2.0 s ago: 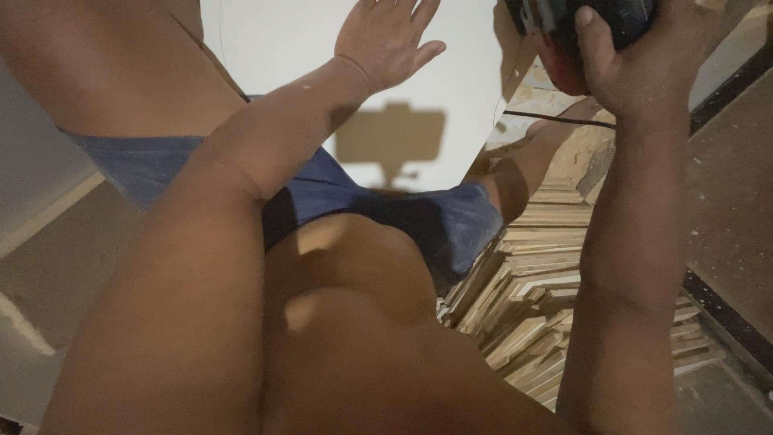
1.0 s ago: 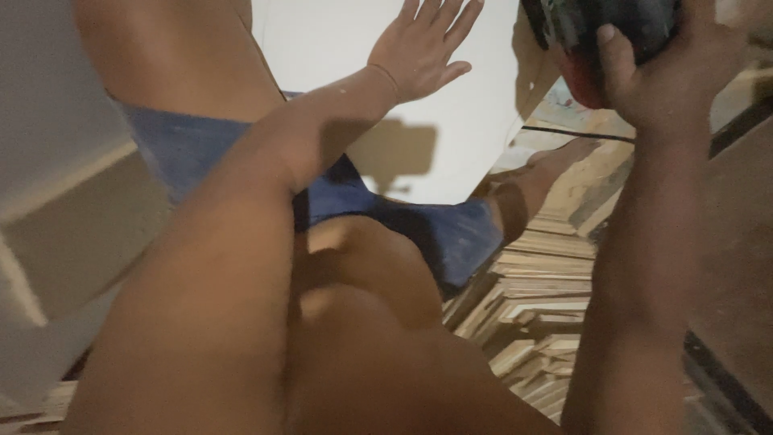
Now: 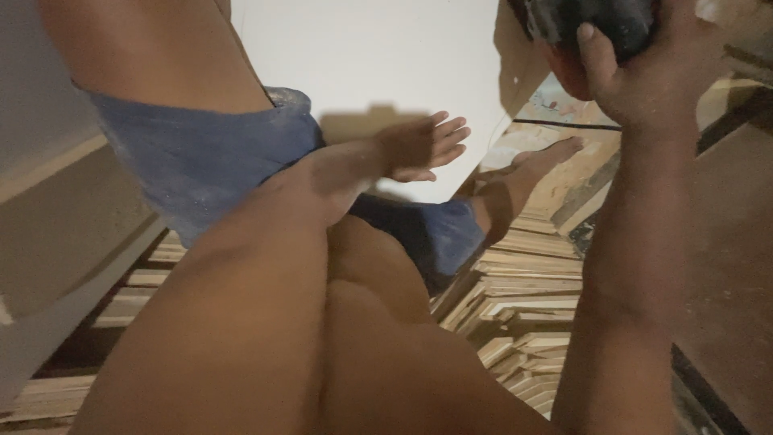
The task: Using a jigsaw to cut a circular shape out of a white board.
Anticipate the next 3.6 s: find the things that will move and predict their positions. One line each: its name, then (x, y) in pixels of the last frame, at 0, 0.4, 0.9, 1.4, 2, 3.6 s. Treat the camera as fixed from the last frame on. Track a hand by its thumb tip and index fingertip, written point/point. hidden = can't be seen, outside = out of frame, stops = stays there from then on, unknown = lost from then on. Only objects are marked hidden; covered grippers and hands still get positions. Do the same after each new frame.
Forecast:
black and red jigsaw: (586, 34) (582, 30) (593, 20) (594, 12) (593, 3) outside
left hand: (433, 181)/(462, 148) (433, 182)/(463, 150) (438, 185)/(470, 150) (443, 185)/(473, 150) (445, 185)/(475, 150) (452, 182)/(481, 148)
right hand: (589, 27)/(643, 3) (587, 22)/outside (596, 13)/outside (599, 7)/outside outside outside

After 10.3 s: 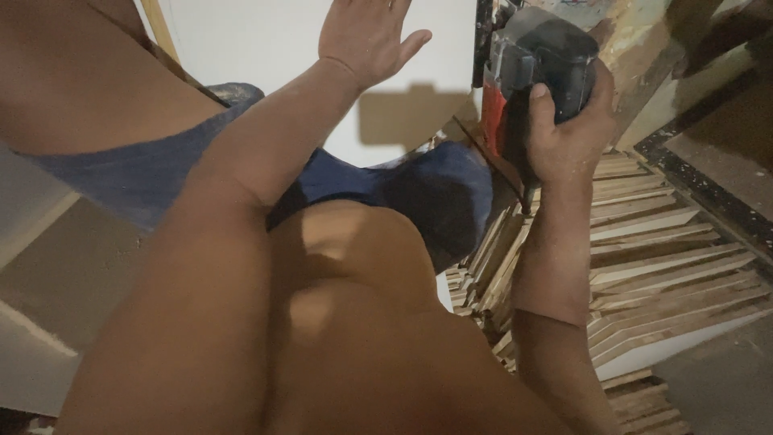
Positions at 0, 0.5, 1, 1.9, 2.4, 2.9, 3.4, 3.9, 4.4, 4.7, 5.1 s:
black and red jigsaw: (537, 82) (545, 65) (514, 28) (541, 49) (551, 32) (555, 22) (562, 5) outside outside outside outside
right hand: (543, 88)/(586, 56) (552, 76)/(598, 39) (510, 63)/(546, 23) (552, 56)/(598, 23) (562, 42)/(606, 4) (565, 32)/outside (573, 15)/outside outside outside outside outside

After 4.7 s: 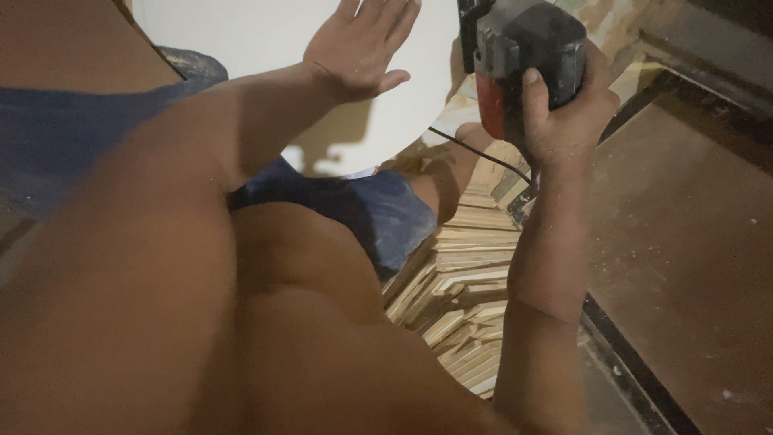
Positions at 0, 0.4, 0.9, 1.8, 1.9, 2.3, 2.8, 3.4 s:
black and red jigsaw: (524, 65) (528, 53) (530, 42) (533, 17) (532, 15) (535, 6) outside outside
right hand: (535, 73)/(573, 38) (538, 62)/(577, 24) (540, 50)/(579, 10) (542, 30)/outside (544, 27)/outside (545, 14)/outside outside outside

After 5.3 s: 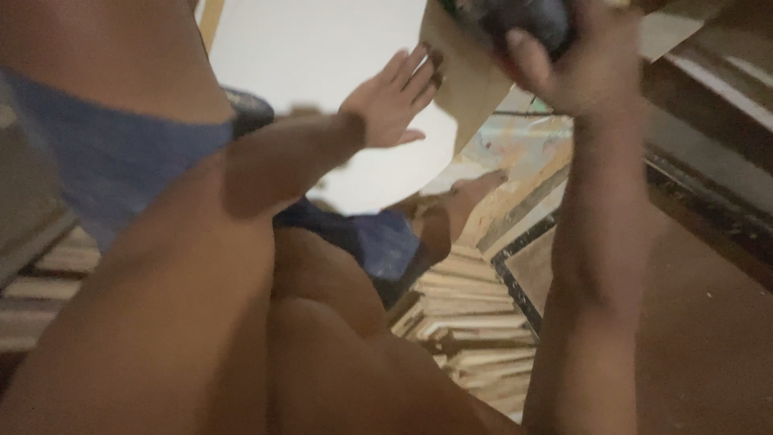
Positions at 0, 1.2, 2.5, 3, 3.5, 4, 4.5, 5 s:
left hand: (425, 141)/(438, 84) (368, 201)/(394, 156) (356, 180)/(392, 151) (361, 186)/(395, 160) outside outside outside outside

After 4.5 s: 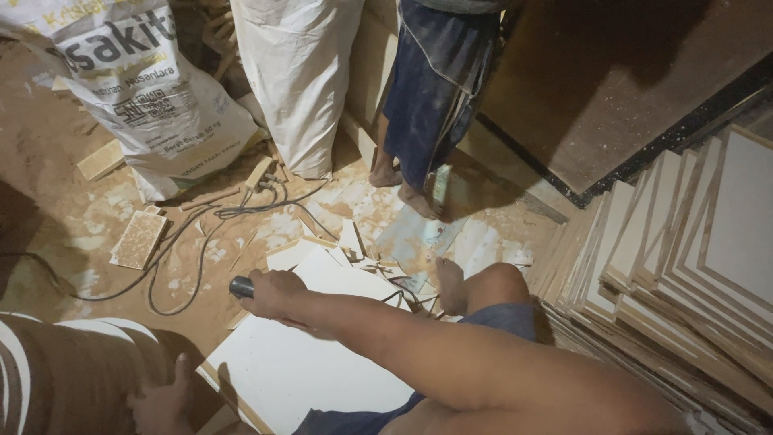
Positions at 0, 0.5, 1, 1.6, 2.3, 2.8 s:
black and red jigsaw: (256, 294) (258, 294) (257, 295) (259, 294) (275, 299) (287, 312)
left hand: (180, 352)/(142, 384) (194, 360)/(179, 395) (191, 374)/(185, 396) (190, 376)/(186, 396) (193, 357)/(170, 383) (187, 372)/(192, 397)
right hand: (238, 301)/(254, 285) (240, 301)/(257, 285) (243, 302)/(256, 284) (240, 301)/(258, 285) (255, 296)/(262, 276) (272, 298)/(280, 287)

